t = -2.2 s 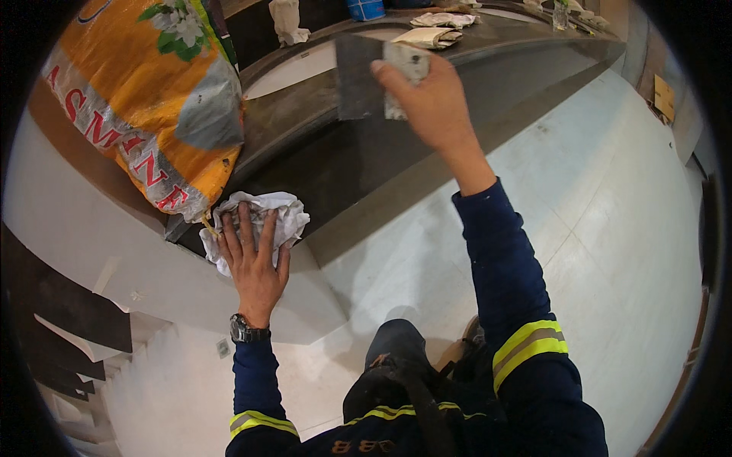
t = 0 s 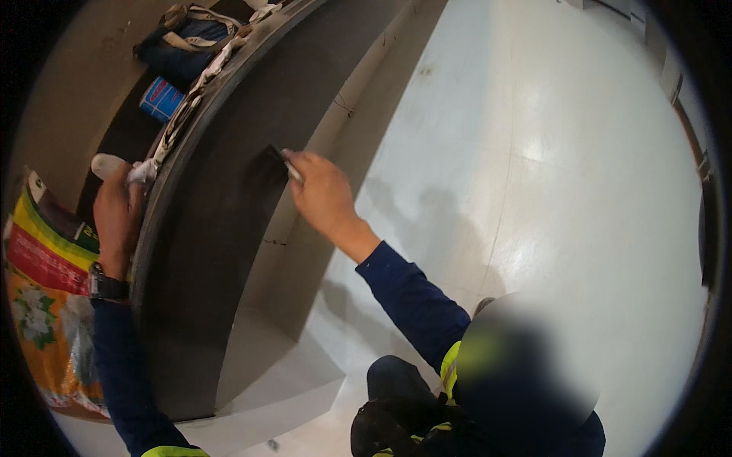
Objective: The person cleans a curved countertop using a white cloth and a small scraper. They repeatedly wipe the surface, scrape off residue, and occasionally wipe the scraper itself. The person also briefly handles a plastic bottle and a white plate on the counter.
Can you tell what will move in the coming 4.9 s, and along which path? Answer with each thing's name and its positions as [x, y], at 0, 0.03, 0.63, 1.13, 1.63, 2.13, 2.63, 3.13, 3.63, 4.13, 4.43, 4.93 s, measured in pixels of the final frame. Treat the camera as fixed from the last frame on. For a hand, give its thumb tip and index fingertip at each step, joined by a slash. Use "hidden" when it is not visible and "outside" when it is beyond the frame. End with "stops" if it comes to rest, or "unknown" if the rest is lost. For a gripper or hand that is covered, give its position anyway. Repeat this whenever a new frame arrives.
metal scraper with whitish handle: [285, 162] [296, 156] [346, 91] [344, 93] [349, 79] [326, 109] [348, 85] [345, 116] [346, 121] [337, 105] [335, 101] [335, 96]
crumpled white cloth: [142, 173] [148, 169] [154, 161] [160, 158] [164, 157] [155, 161] [164, 154] stops
left hand: [138, 182]/[132, 162] [139, 180]/[133, 162] [151, 165]/[144, 161] [155, 163]/[150, 158] [157, 164]/[152, 153] [149, 165]/[143, 159] [157, 157]/[153, 152] [155, 157]/[151, 153] [157, 159]/[152, 154] [157, 156]/[153, 152] [158, 156]/[152, 143] [157, 158]/[153, 154]
right hand: [299, 176]/[294, 150] [302, 170]/[297, 147] [341, 93]/[346, 83] [346, 88]/[354, 87] [345, 80]/[354, 83] [322, 107]/[330, 102] [345, 88]/[354, 89] [343, 105]/[344, 110] [342, 111]/[347, 115] [332, 109]/[336, 104] [335, 115]/[337, 102] [335, 104]/[336, 93]

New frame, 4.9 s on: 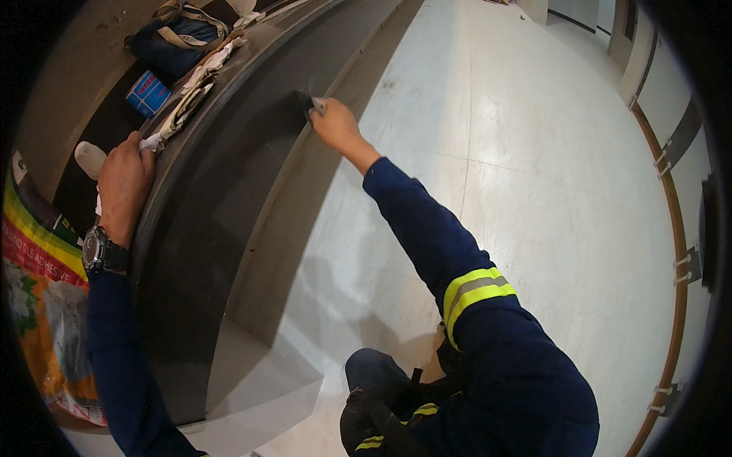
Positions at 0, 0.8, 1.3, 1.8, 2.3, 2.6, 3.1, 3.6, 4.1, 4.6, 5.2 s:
metal scraper with whitish handle: [311, 105] [308, 102] [344, 99] [386, 58] [356, 59] [367, 43] [349, 47] [351, 40] [399, 24] [429, 22] [452, 24]
crumpled white cloth: [150, 145] [144, 150] [143, 131] [204, 324] [179, 314] [207, 185] [167, 312] [165, 191] [130, 282] [245, 71] [314, 8]
left hand: [144, 149]/[139, 145] [138, 155]/[132, 147] [135, 137]/[127, 124] [224, 343]/[215, 310] [207, 326]/[174, 290] [251, 208]/[232, 148] [185, 330]/[171, 303] [191, 198]/[174, 143] [148, 300]/[134, 240] [258, 83]/[276, 43] [320, 17]/outside
right hand: [311, 112]/[311, 103] [307, 105]/[310, 104] [338, 92]/[341, 101] [388, 48]/[383, 51] [354, 52]/[352, 59] [367, 34]/[363, 45] [346, 43]/[338, 49] [345, 38]/[341, 38] [397, 17]/[391, 29] [436, 10]/[433, 12] [453, 26]/[455, 15]

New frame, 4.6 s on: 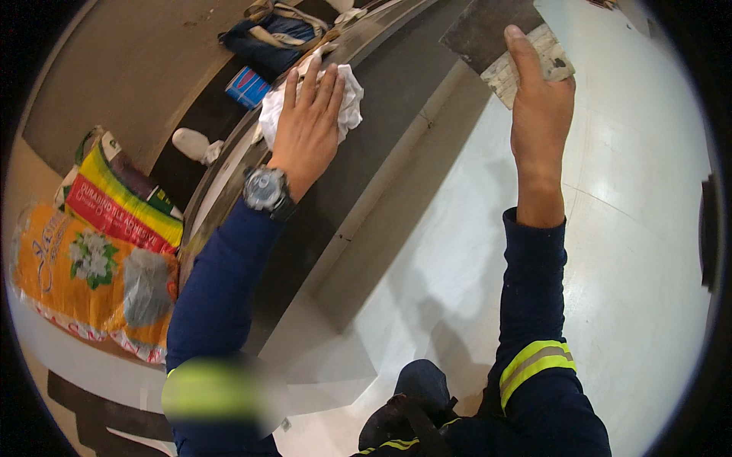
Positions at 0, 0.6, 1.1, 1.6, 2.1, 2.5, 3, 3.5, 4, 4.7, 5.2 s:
metal scraper with whitish handle: [507, 48] [542, 42] [596, 47] [537, 37] [485, 98] [483, 91] [500, 93] [381, 122] [397, 109] [335, 10] [337, 28]
crumpled white cloth: [312, 106] [393, 18] [408, 8] [405, 25] [299, 189] [362, 117] [378, 138] [347, 187] [346, 151] [448, 159] [400, 45]
left hand: [329, 117]/[342, 73] [403, 28]/[409, 4] [415, 9]/outside [417, 36]/[419, 21] [317, 203]/[307, 158] [382, 142]/[382, 97] [395, 170]/[402, 169] [360, 233]/[372, 227] [345, 193]/[378, 184] [409, 177]/[443, 147] [366, 32]/[370, 19]
right hand: [510, 32]/[513, 31] [545, 44]/[546, 29] [599, 50]/[599, 31] [540, 27]/[538, 31] [489, 86]/[484, 91] [490, 80]/[485, 84] [498, 89]/[497, 91] [387, 131]/[386, 106] [401, 115]/[401, 99] [340, 19]/[335, 12] [431, 32]/[423, 29]

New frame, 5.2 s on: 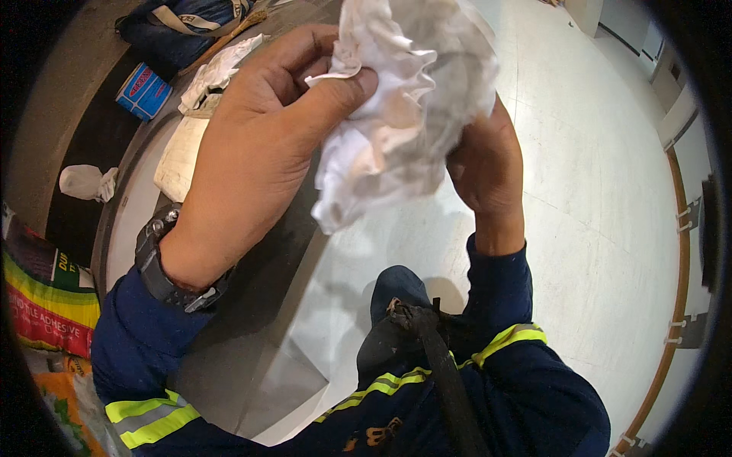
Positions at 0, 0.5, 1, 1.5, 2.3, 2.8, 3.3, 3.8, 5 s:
metal scraper with whitish handle: [283, 20] [276, 48] stops
crumpled white cloth: [406, 109] [312, 169] [332, 132] [356, 107] [342, 90] [365, 64] [397, 51] [378, 93] [308, 100]
left hand: [362, 89]/[365, 39] [339, 322]/[342, 289] [361, 345]/[352, 316] [359, 346]/[360, 314] [364, 351]/[361, 315] [371, 347]/[369, 307] [378, 328]/[370, 302] [368, 342]/[374, 302] [375, 221]/[347, 122]
right hand: [468, 106]/[436, 67] [290, 217]/[292, 174] [277, 188]/[308, 114] [331, 122]/[337, 88] [308, 109]/[314, 66] [334, 65]/[349, 32] [382, 36]/[396, 19] [375, 88]/[387, 74] [337, 150]/[333, 96]

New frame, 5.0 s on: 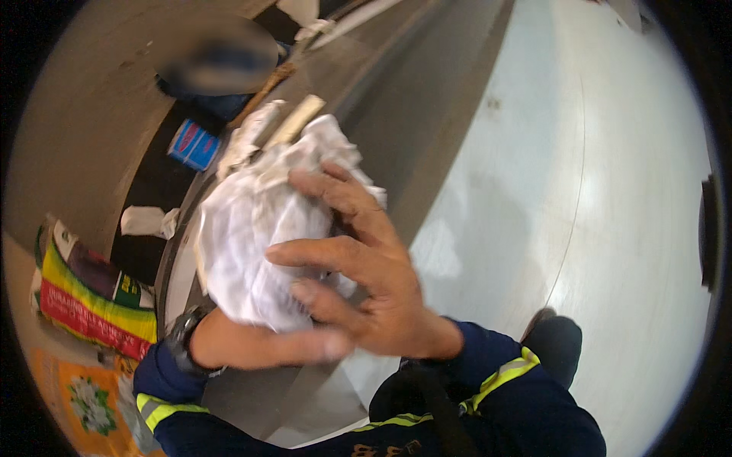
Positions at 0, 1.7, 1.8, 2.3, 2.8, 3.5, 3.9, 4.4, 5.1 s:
metal scraper with whitish handle: [291, 122] [417, 188] [388, 205] [401, 193] [399, 195] [402, 168] [389, 187] [433, 160] [424, 163]
crumpled white cloth: [280, 228] [379, 362] [380, 360] [371, 350] stops
left hand: [339, 345]/[334, 233] [345, 376]/[375, 341] [348, 375]/[379, 338] [344, 368]/[369, 330] [347, 363]/[370, 328] [348, 363]/[373, 328] [347, 361]/[374, 328] [344, 360]/[368, 326] [344, 365]/[366, 328]
right hand: [311, 276]/[297, 228] [425, 202]/[423, 172] [400, 222]/[400, 184] [411, 211]/[413, 177] [411, 210]/[415, 177] [408, 191]/[409, 159] [409, 189]/[406, 161] [437, 150]/[435, 152] [434, 153]/[430, 152]

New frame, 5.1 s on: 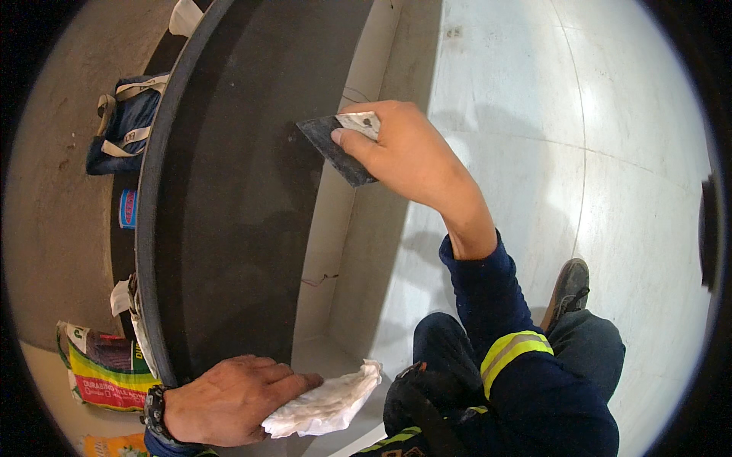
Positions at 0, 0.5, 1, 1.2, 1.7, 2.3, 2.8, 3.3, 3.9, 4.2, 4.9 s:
metal scraper with whitish handle: [343, 145] [346, 142] [271, 130] [265, 57] [256, 86] [253, 70] [320, 112] [270, 104] [292, 110] [295, 112] [272, 72]
crumpled white cloth: [325, 403] [325, 399] [335, 402] [340, 402] [343, 401] [344, 401] [348, 403] [355, 415] [373, 426] [369, 439] [377, 456]
left hand: [295, 424]/[315, 380] [298, 422]/[316, 377] [298, 421]/[321, 382] [299, 420]/[325, 382] [303, 421]/[329, 381] [299, 422]/[329, 384] [304, 422]/[326, 387] [308, 433]/[333, 398] [315, 423]/[338, 399] [314, 437]/[340, 415] [322, 446]/[342, 429]
right hand: [343, 131]/[348, 126] [335, 135]/[342, 131] [285, 131]/[270, 113] [282, 80]/[265, 62] [278, 103]/[259, 88] [279, 95]/[259, 80] [303, 89]/[326, 108] [268, 83]/[290, 97] [305, 118]/[275, 91] [305, 111]/[257, 96] [287, 75]/[237, 78]

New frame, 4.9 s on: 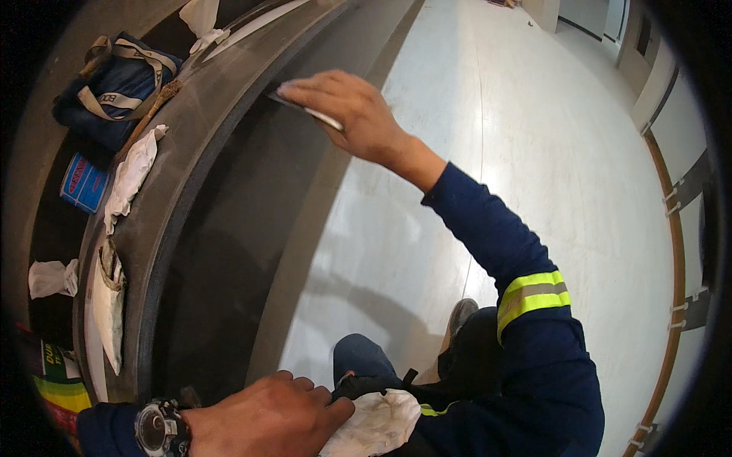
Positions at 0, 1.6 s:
metal scraper with whitish handle: [307, 110] [344, 299]
crumpled white cloth: [374, 424] [361, 379]
left hand: [319, 431]/[333, 409] [330, 393]/[330, 345]
right hand: [311, 116]/[284, 101] [347, 329]/[336, 312]

